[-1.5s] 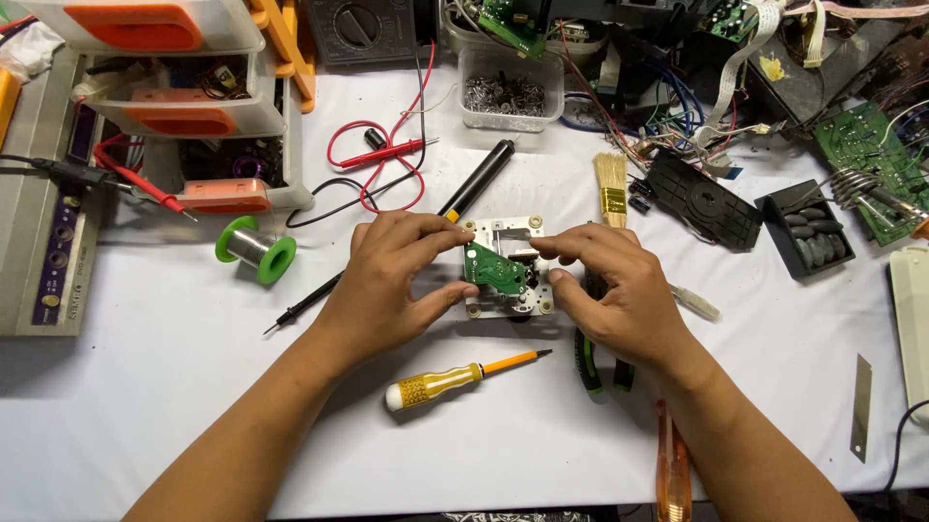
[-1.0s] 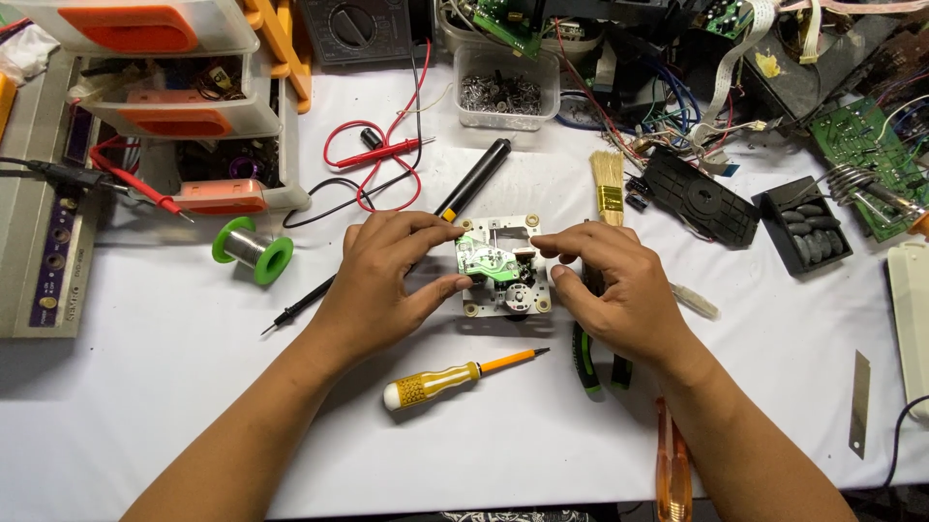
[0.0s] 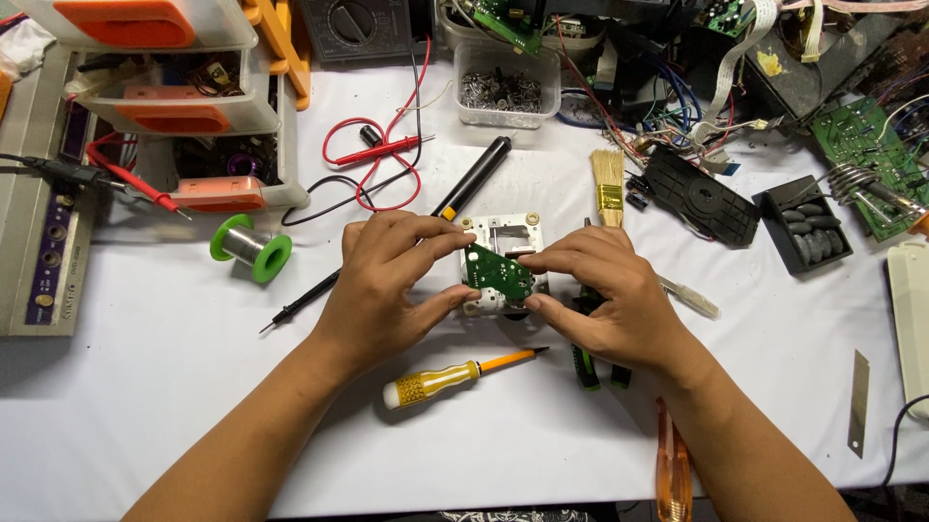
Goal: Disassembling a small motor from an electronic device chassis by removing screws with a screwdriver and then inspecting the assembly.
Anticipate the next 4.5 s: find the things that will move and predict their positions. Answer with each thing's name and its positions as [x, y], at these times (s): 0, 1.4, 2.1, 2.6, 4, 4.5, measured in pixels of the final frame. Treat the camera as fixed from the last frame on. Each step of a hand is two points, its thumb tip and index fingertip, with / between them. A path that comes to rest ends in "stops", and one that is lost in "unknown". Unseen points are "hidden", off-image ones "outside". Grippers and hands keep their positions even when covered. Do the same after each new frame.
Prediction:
small green circuit board: [498, 273] [499, 274] [499, 274] [458, 223] [446, 322] [446, 318]
metal disc drive chassis with motors: [502, 265] [502, 265] [502, 265] [502, 265] [519, 247] [514, 264]
left hand: [473, 290]/[470, 240] [476, 291]/[471, 240] [475, 290]/[470, 238] [445, 251]/[422, 199] [433, 305]/[446, 250] [487, 319]/[455, 201]
right hand: [529, 296]/[522, 259] [526, 294]/[521, 261] [525, 295]/[522, 263] [532, 287]/[531, 242] [564, 266]/[554, 246] [571, 271]/[538, 263]

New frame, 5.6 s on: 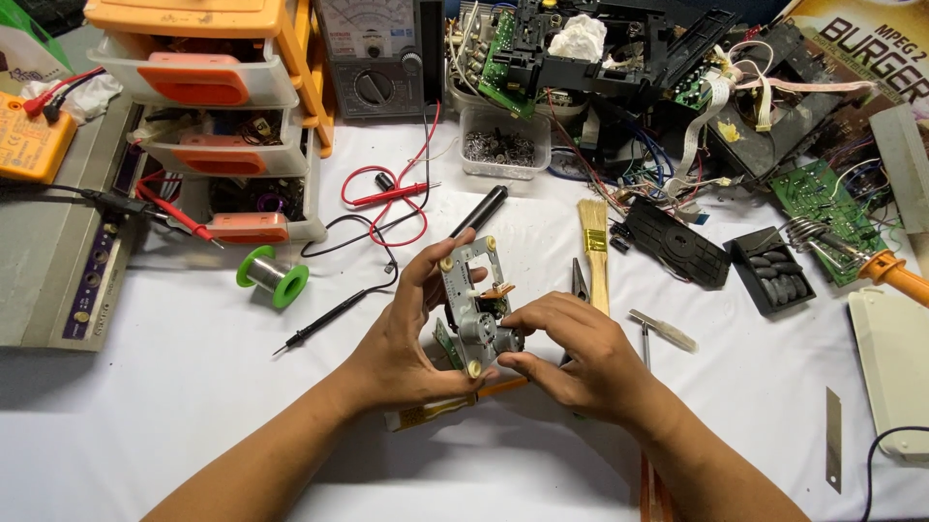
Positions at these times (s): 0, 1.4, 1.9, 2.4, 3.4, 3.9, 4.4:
metal disc drive chassis with motors: [479, 306] [483, 289] [527, 242] [545, 230] stops
left hand: [495, 380]/[458, 243] [489, 362]/[428, 233] [445, 304]/[427, 232] [403, 255]/[395, 212] [396, 259]/[427, 266] [421, 274]/[430, 231] [432, 279]/[442, 235]
right hand: [500, 358]/[509, 327] [538, 320]/[525, 289] [570, 284]/[570, 254] [581, 275]/[583, 248] stops

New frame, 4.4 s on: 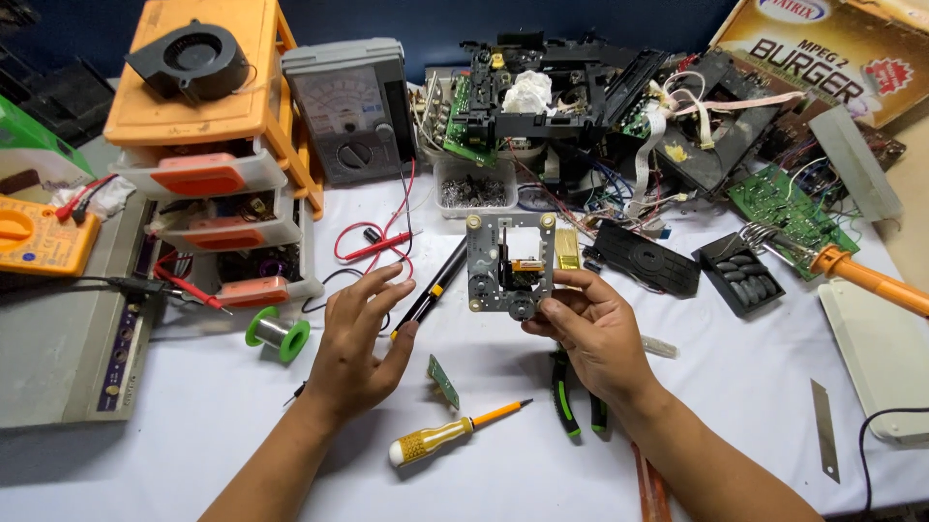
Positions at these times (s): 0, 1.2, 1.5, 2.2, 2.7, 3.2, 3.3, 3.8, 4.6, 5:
metal disc drive chassis with motors: [509, 265] [460, 293] [452, 302] [462, 296] [459, 299] [461, 305] [463, 307] [480, 320] stops
left hand: [412, 323]/[414, 284] [436, 325]/[423, 290] [426, 328]/[421, 296] [439, 333]/[436, 303] [442, 340]/[443, 318] [452, 344]/[441, 324] [454, 344]/[437, 317] [453, 340]/[454, 324] [455, 344]/[461, 334] [449, 338]/[460, 328]
right hand: [546, 303]/[549, 272] [498, 341]/[495, 302] [493, 366]/[488, 316] [521, 326]/[514, 287] [522, 321]/[518, 282] [527, 318]/[522, 281] [533, 329]/[527, 283] [524, 340]/[528, 309] [513, 334]/[519, 311] [521, 331]/[518, 302]

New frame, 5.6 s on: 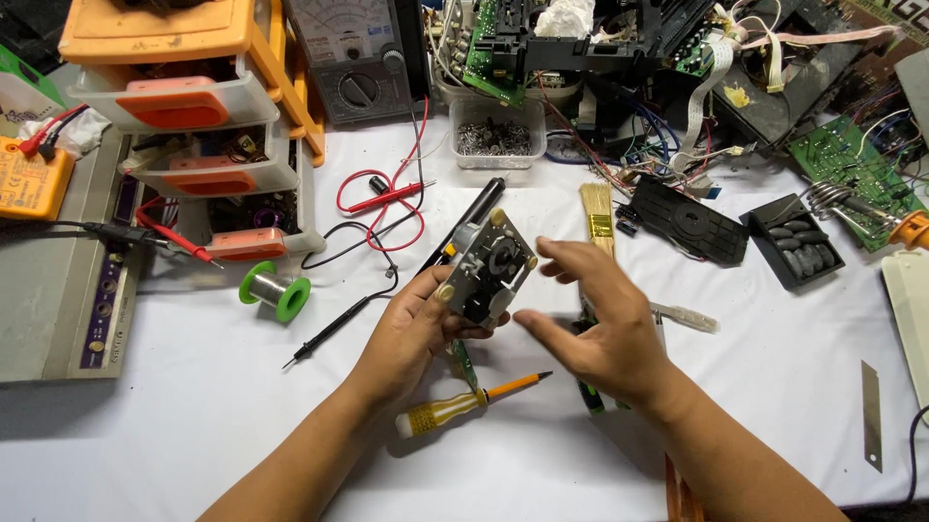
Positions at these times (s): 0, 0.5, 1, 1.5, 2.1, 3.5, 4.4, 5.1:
metal disc drive chassis with motors: [486, 270] [492, 273] [498, 277] [480, 268] [402, 227] [401, 242] [386, 239] [312, 218]
yellow-handled screwdriver with orange shaft: [472, 400] [472, 400] [472, 400] [472, 400] [441, 424] [648, 287] [471, 273] [349, 303]
left hand: [450, 286]/[477, 283] [456, 292]/[486, 286] [460, 302]/[484, 277] [453, 298]/[454, 274] [358, 248]/[363, 220] [346, 249]/[383, 214] [345, 259]/[362, 230] [283, 247]/[310, 247]
right hand: [521, 313]/[539, 239] [495, 350]/[526, 230] [500, 347]/[526, 245] [506, 347]/[519, 227] [440, 458]/[405, 442] [622, 322]/[671, 221] [543, 229]/[522, 214] [498, 286]/[474, 246]

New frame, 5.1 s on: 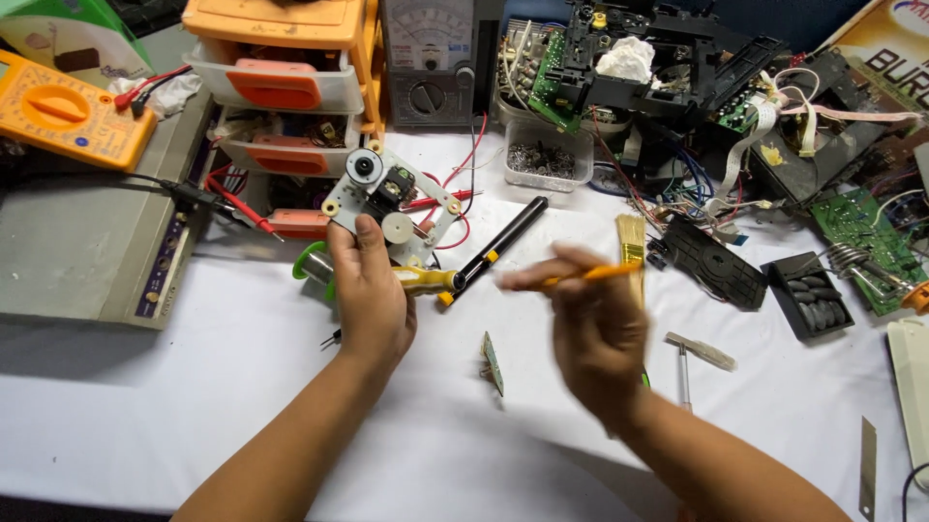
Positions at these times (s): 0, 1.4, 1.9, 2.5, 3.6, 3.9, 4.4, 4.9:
metal disc drive chassis with motors: [392, 206] [415, 209] [442, 226] [472, 241] [490, 242] [491, 245] [504, 250] [501, 251]
yellow-handled screwdriver with orange shaft: [450, 281] [493, 300] [512, 310] [578, 313] [559, 322] [560, 325] [563, 335] [557, 341]
left hand: [363, 228]/[383, 233] [388, 229]/[392, 258] [406, 249]/[416, 219] [475, 276]/[461, 250] [484, 281]/[475, 242] [483, 283]/[478, 248] [491, 293]/[486, 254] [488, 294]/[483, 259]
right hand: [574, 288]/[555, 249] [530, 333]/[528, 275] [497, 328]/[487, 293] [590, 344]/[580, 300] [574, 349]/[559, 308] [574, 351]/[559, 310] [569, 348]/[554, 321] [564, 351]/[555, 321]

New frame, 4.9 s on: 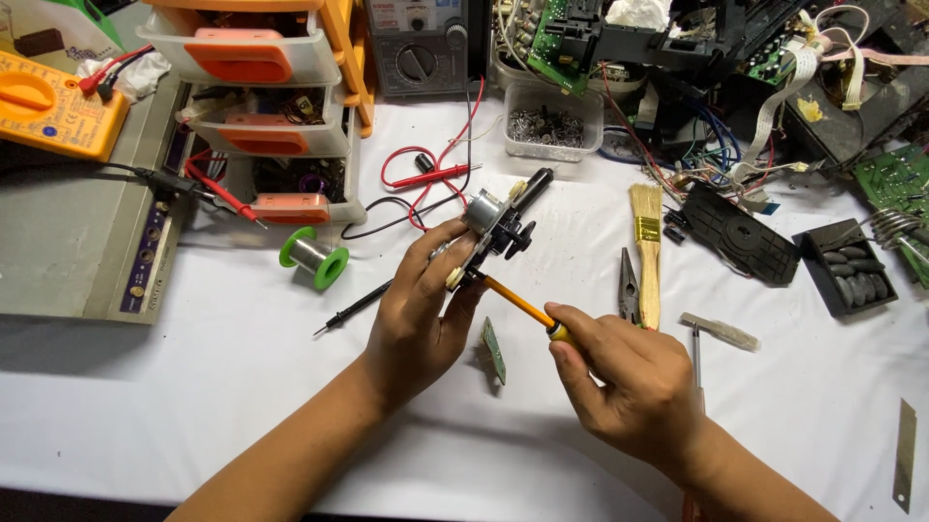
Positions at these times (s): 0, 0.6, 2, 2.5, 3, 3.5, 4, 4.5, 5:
yellow-handled screwdriver with orange shaft: [557, 331] [565, 323] [567, 313] [563, 310] stops
right hand: [563, 344]/[553, 311] [561, 345]/[547, 309] [574, 338]/[571, 283] [581, 329]/[567, 275] [582, 327]/[582, 269] [569, 336]/[583, 261] [575, 330]/[576, 258] [582, 322]/[575, 262] [567, 336]/[573, 267]

